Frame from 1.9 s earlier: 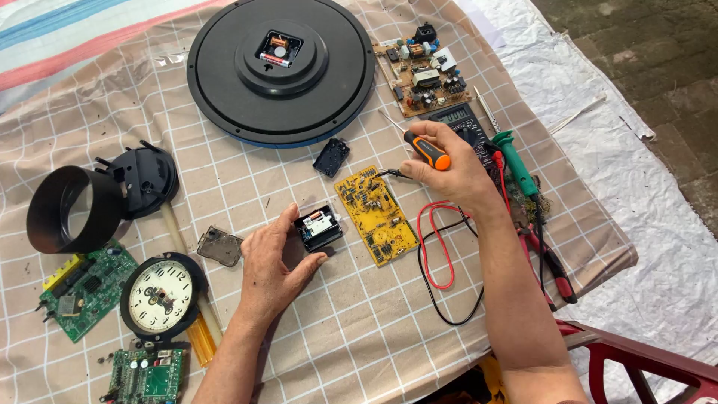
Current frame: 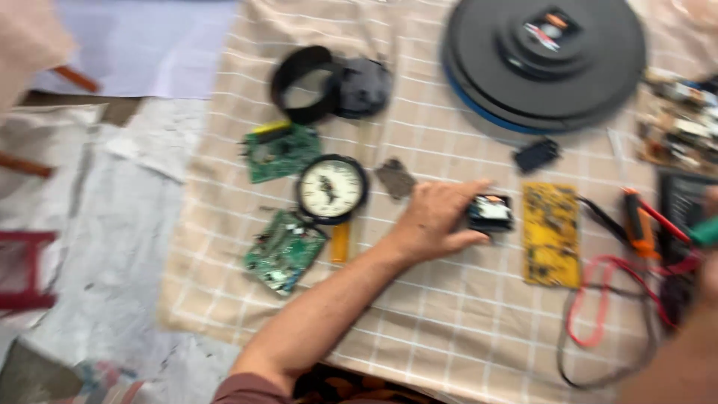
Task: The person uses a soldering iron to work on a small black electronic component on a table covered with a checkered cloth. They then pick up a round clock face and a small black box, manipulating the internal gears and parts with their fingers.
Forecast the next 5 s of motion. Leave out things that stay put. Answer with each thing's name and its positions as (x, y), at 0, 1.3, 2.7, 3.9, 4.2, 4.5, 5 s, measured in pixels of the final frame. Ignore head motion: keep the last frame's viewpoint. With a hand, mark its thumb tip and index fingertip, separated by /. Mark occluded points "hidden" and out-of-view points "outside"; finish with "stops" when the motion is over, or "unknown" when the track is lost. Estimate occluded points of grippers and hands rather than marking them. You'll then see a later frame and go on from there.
green soldering iron: (706, 232) (717, 241) (694, 234) (641, 249) (642, 248) (642, 249) (687, 259)
right hand: outside outside/(694, 232) (704, 207)/(684, 225) (647, 226)/(622, 236) (647, 224)/(622, 237) (643, 225)/(621, 237) (702, 234)/(673, 244)

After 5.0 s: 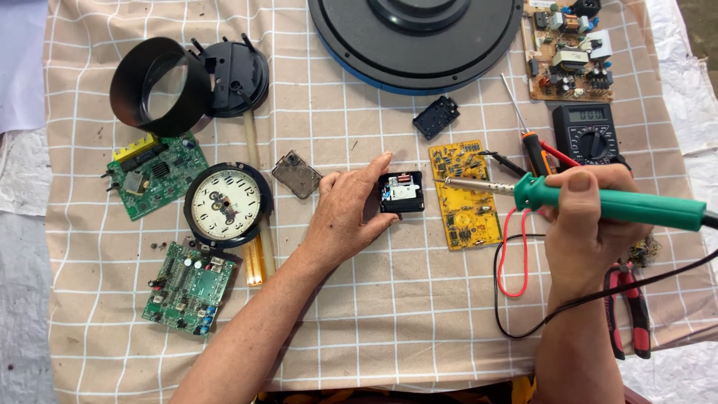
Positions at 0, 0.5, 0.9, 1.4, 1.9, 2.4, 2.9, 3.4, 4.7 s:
green soldering iron: (572, 200) (574, 174) (572, 174) (564, 193) (546, 195) (543, 195) (540, 194) (560, 195) (581, 185)
right hand: (579, 174)/(560, 187) (577, 147)/(564, 165) (574, 147)/(564, 166) (578, 164)/(555, 182) (553, 170)/(534, 186) (549, 169)/(528, 185) (545, 172)/(527, 187) (569, 169)/(548, 183) (597, 161)/(574, 179)

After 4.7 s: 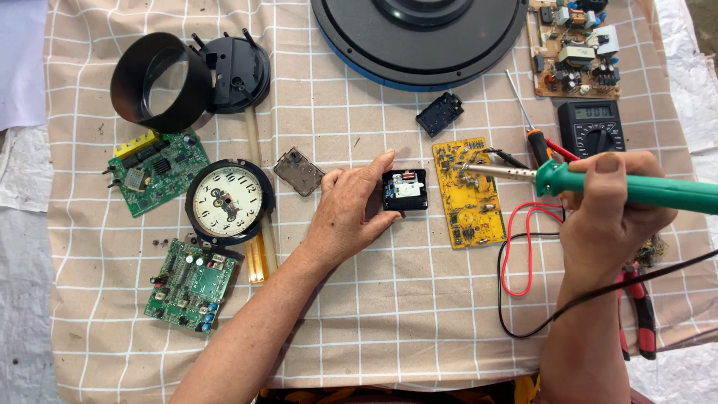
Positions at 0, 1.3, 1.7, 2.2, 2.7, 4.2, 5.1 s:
green soldering iron: (590, 183) (551, 192) (599, 180) (580, 172) (574, 172) (555, 191) (572, 171)
right hand: (607, 158)/(583, 176) (554, 166)/(535, 184) (621, 154)/(595, 173) (587, 147)/(570, 162) (577, 145)/(569, 163) (562, 166)/(540, 184) (576, 143)/(563, 159)

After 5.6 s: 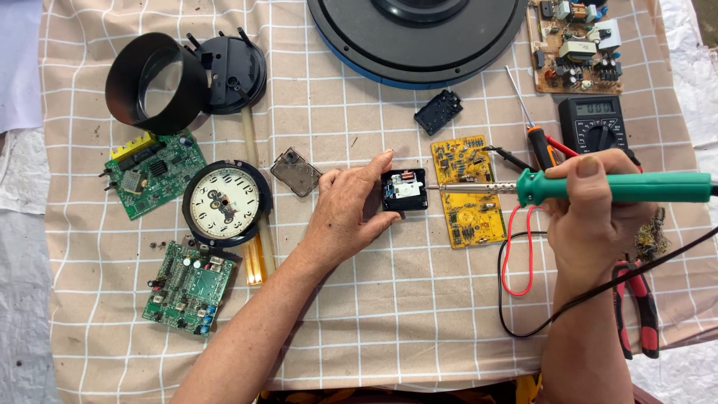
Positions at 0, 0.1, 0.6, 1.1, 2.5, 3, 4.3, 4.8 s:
green soldering iron: (570, 187) (565, 188) (553, 188) (555, 189) (584, 184) (554, 192) (551, 193) (559, 192)
right hand: (585, 157)/(558, 179) (578, 160)/(552, 180) (560, 161)/(539, 179) (564, 161)/(541, 181) (600, 156)/(574, 176) (559, 166)/(538, 183) (556, 165)/(535, 184) (575, 166)/(550, 183)

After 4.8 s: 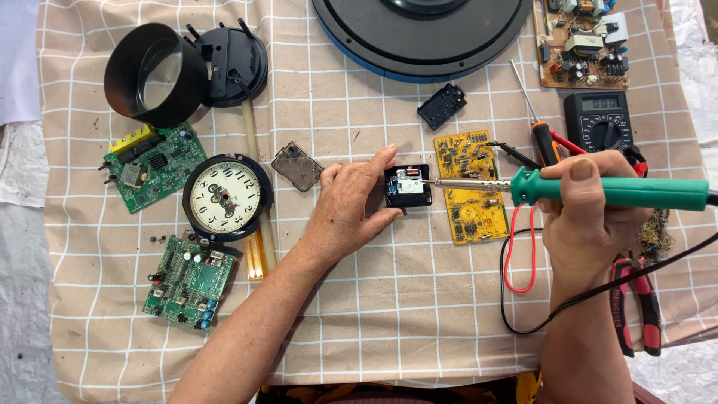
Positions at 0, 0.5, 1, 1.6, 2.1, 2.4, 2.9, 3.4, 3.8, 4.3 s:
green soldering iron: (565, 189) (577, 183) (579, 163) (574, 183) (560, 185) (560, 185) (593, 167) (589, 162) (573, 180) (554, 182)
right hand: (582, 162)/(556, 179) (595, 154)/(570, 177) (588, 136)/(572, 153) (589, 154)/(566, 178) (575, 158)/(549, 174) (572, 157)/(549, 176) (614, 138)/(589, 160) (599, 131)/(583, 153) (590, 152)/(563, 174) (571, 153)/(548, 175)

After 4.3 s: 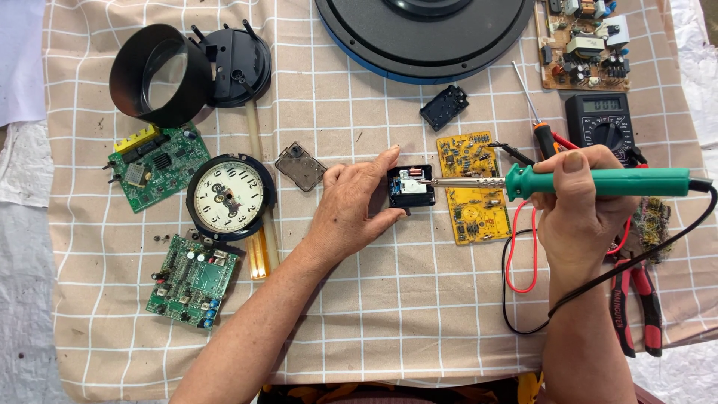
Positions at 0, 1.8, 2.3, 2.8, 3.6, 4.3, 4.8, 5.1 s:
green soldering iron: (558, 182) (714, 217) (676, 215) (666, 214) stops
round clock face: (230, 196) (230, 196) (230, 196) (230, 196) (230, 196) (230, 196) (217, 188) (349, 256)
right hand: (574, 154)/(551, 175) (702, 237)/(707, 214) (665, 221)/(669, 207) outside (440, 250)/(440, 240) (440, 248)/(437, 239) (440, 246)/(443, 232) (418, 228)/(433, 195)

